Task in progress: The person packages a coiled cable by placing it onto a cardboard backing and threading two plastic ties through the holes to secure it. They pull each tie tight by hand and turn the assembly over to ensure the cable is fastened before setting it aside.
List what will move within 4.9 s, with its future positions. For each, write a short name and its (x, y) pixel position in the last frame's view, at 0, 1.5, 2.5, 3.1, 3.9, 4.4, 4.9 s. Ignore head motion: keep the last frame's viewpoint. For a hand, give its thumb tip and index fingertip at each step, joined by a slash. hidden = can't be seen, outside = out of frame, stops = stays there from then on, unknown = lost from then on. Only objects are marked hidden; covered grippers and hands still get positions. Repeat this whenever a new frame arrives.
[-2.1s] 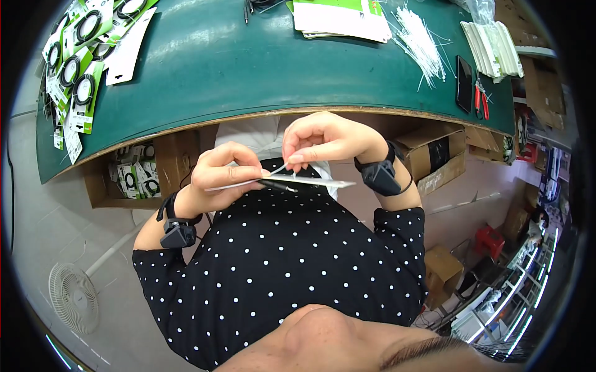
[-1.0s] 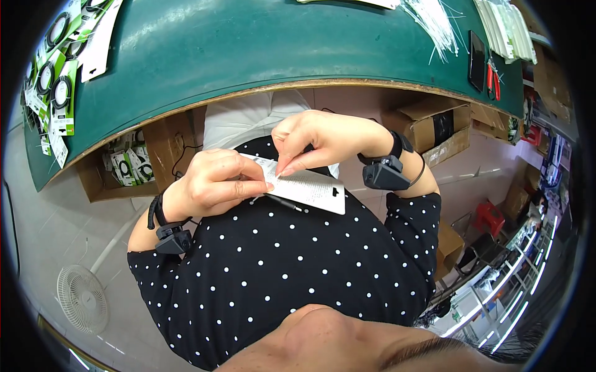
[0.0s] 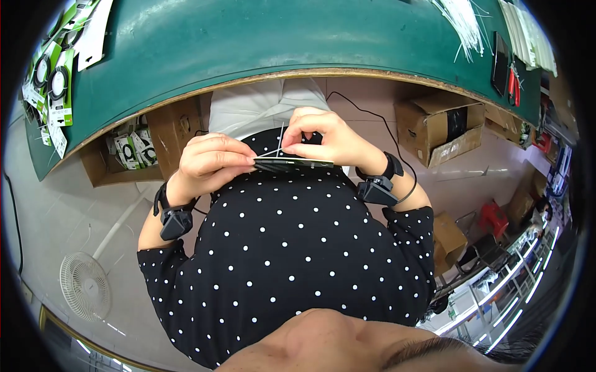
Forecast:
green and white card with coiled black cable: (279, 163) (283, 168) (283, 164) (284, 164) (282, 150) (276, 150) (269, 151)
white plastic zip tie: (279, 147) (278, 150) (278, 152) (278, 153) (277, 136) (267, 128) (277, 158)
left hand: (250, 171)/(251, 163) (255, 189)/(262, 179) (258, 182)/(263, 173) (259, 180)/(264, 170) (265, 152)/(266, 143) (266, 139)/(266, 131) (264, 144)/(263, 136)
right hand: (291, 153)/(288, 150) (290, 148)/(284, 146) (290, 153)/(283, 151) (289, 151)/(281, 150) (287, 140)/(277, 131) (273, 127)/(275, 122) (287, 165)/(288, 161)

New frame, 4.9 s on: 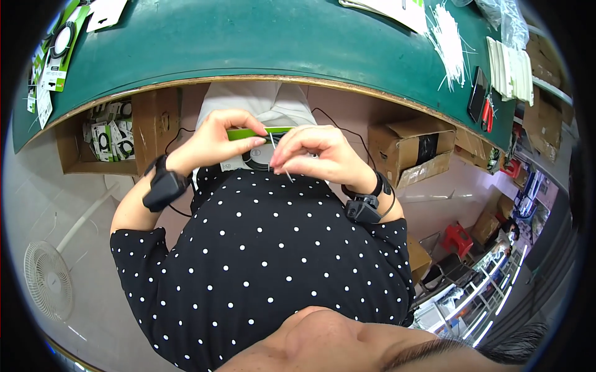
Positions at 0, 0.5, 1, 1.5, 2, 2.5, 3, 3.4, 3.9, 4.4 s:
green and white card with coiled black cable: (264, 152) (278, 119) (279, 124) (268, 144) (266, 149) (267, 151) stops
white plastic zip tie: (277, 156) (270, 155) (266, 159) (276, 129) (268, 122) (270, 125) (270, 127) (270, 128) (268, 130) (265, 131)
left hand: (259, 145)/(259, 136) (243, 159)/(254, 152) (247, 148)/(253, 142) (258, 130)/(256, 121) (258, 130)/(257, 122) (259, 132)/(259, 126) stops
right hand: (287, 164)/(288, 160) (279, 167)/(278, 156) (273, 184)/(273, 175) (282, 134)/(277, 133) (272, 128)/(274, 124) (274, 133)/(276, 129) (274, 136)/(276, 131) (275, 137)/(277, 132) (274, 140)/(276, 135) (270, 140)/(273, 136)

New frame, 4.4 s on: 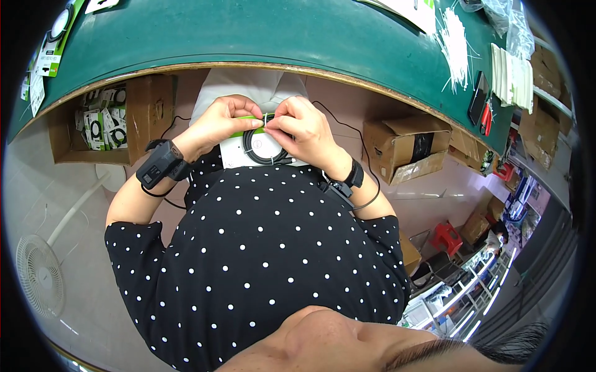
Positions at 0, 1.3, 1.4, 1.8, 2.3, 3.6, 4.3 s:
green and white card with coiled black cable: (265, 144) (288, 114) (290, 108) (300, 94) (301, 87) (283, 31) outside
white plastic zip tie: (265, 121) (257, 85) (260, 80) (257, 78) (258, 69) hidden hidden
left hand: (259, 124)/(259, 119) (244, 94)/(246, 76) (247, 91)/(253, 70) (252, 92)/(271, 62) (253, 83)/(273, 69) (260, 36)/(269, 23) (238, 5)/outside
right hand: (270, 131)/(274, 126) (318, 91)/(299, 88) (320, 85)/(299, 87) (316, 75)/(310, 76) (287, 95)/(288, 50) (283, 27)/(279, 8) (289, 14)/outside

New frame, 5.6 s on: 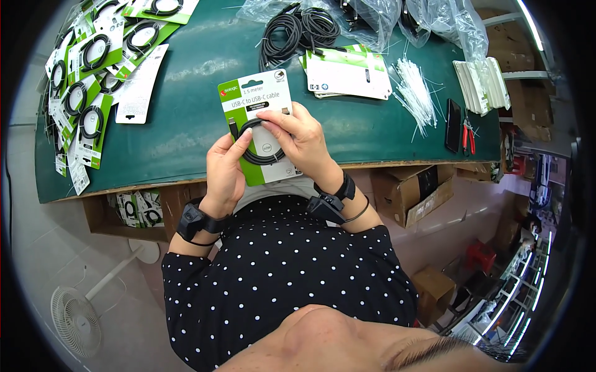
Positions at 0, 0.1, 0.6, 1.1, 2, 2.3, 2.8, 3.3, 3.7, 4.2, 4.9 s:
green and white card with coiled black cable: (263, 127) (262, 127) (253, 121) (259, 122) (260, 132) (269, 129) (268, 129) (261, 127) (253, 161) (283, 245) (269, 219)
white plastic zip tie: hidden hidden hidden (238, 140) (234, 147) (243, 144) (244, 145) (237, 146) (243, 138) (256, 204) (253, 167)
white plastic zip tie: hidden hidden hidden hidden hidden (399, 101) (405, 98) (339, 124) (337, 133) (295, 170) (286, 176)
left hand: (245, 133)/(252, 126) (246, 132)/(253, 125) (233, 125)/(242, 117) (255, 147)/(255, 134) (250, 157)/(248, 142) (259, 155)/(257, 141) (260, 155)/(259, 140) (254, 156)/(251, 137) (255, 181)/(251, 161) (269, 235)/(273, 230) (270, 225)/(267, 210)
right hand: (269, 130)/(261, 113) (269, 129)/(264, 111) (271, 134)/(278, 134) (281, 132)/(288, 144) (380, 107)/(383, 105) (401, 103)/(401, 103) (407, 102)/(408, 102) (339, 131)/(336, 117) (332, 139)/(333, 127) (305, 164)/(298, 161) (298, 174)/(290, 171)

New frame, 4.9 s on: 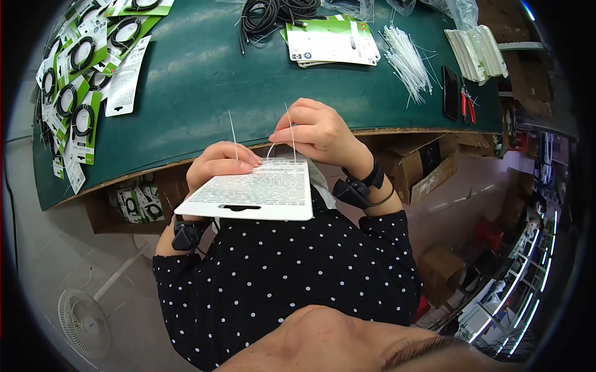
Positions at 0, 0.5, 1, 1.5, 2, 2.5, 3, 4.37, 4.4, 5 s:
green and white card with coiled black cable: (253, 190) (253, 213) (241, 208) (215, 166) (232, 210) (234, 209) (234, 149) (256, 121) stops
white plastic zip tie: (233, 136) (245, 173) (226, 138) (229, 126) (237, 196) (237, 194) (229, 122) hidden hidden hidden
white plastic zip tie: (272, 146) (269, 153) (267, 153) (278, 162) (277, 159) (280, 156) (274, 153) (298, 172) (299, 172) (291, 168)
left hand: (255, 196)/(251, 180) (253, 208)/(244, 203) (246, 199)/(244, 164) (211, 146)/(236, 115) (228, 209)/(237, 190) (234, 204)/(238, 188) (235, 140)/(236, 140) (241, 130)/(255, 121) (240, 130)/(254, 121) (245, 137)/(258, 126)
right hand: (284, 144)/(275, 140) (283, 154)/(276, 151) (282, 152)/(273, 150) (284, 162)/(282, 159) (289, 157)/(285, 155) (296, 156)/(288, 152) (288, 157)/(286, 154) (283, 148)/(276, 138) (283, 148)/(275, 138) (285, 154)/(278, 151)

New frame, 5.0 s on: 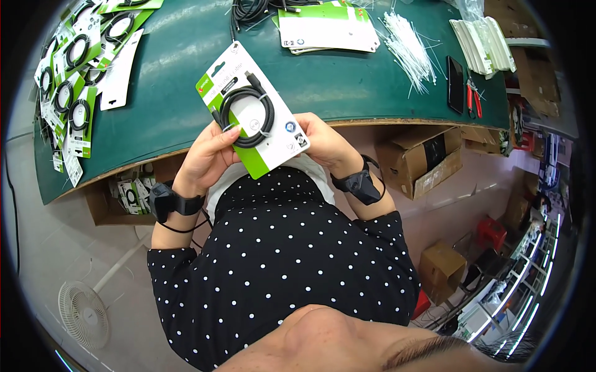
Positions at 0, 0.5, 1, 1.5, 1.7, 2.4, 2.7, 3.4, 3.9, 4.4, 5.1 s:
green and white card with coiled black cable: (250, 110) (215, 209) (220, 214) (218, 212) (220, 211) (244, 104) (243, 105) (246, 105) (244, 106) (235, 105) (231, 104)
white plastic zip tie: hidden hidden (220, 197) (219, 195) (221, 194) (221, 125) (221, 123) (226, 127) (225, 128) (217, 128) (224, 132)
white plastic zip tie: (280, 158) (269, 153) (271, 157) (273, 155) (273, 155) (290, 168) (292, 170) (293, 169) (287, 168) (261, 124) (250, 128)
left hand: (234, 126)/(249, 115) (218, 198)/(220, 177) (225, 206)/(231, 182) (226, 204)/(229, 180) (227, 204)/(230, 178) (229, 125)/(241, 111) (227, 121)/(242, 111) (235, 124)/(244, 111) (236, 125)/(245, 113) (230, 124)/(236, 109) (238, 129)/(232, 105)
right hand: (275, 143)/(269, 140) (281, 147)/(277, 147) (285, 151)/(280, 150) (287, 150)/(282, 149) (286, 152)/(282, 151) (276, 149)/(267, 134) (273, 146)/(265, 131) (276, 146)/(268, 132) (279, 152)/(271, 139) (296, 121)/(294, 109) (257, 127)/(262, 122)

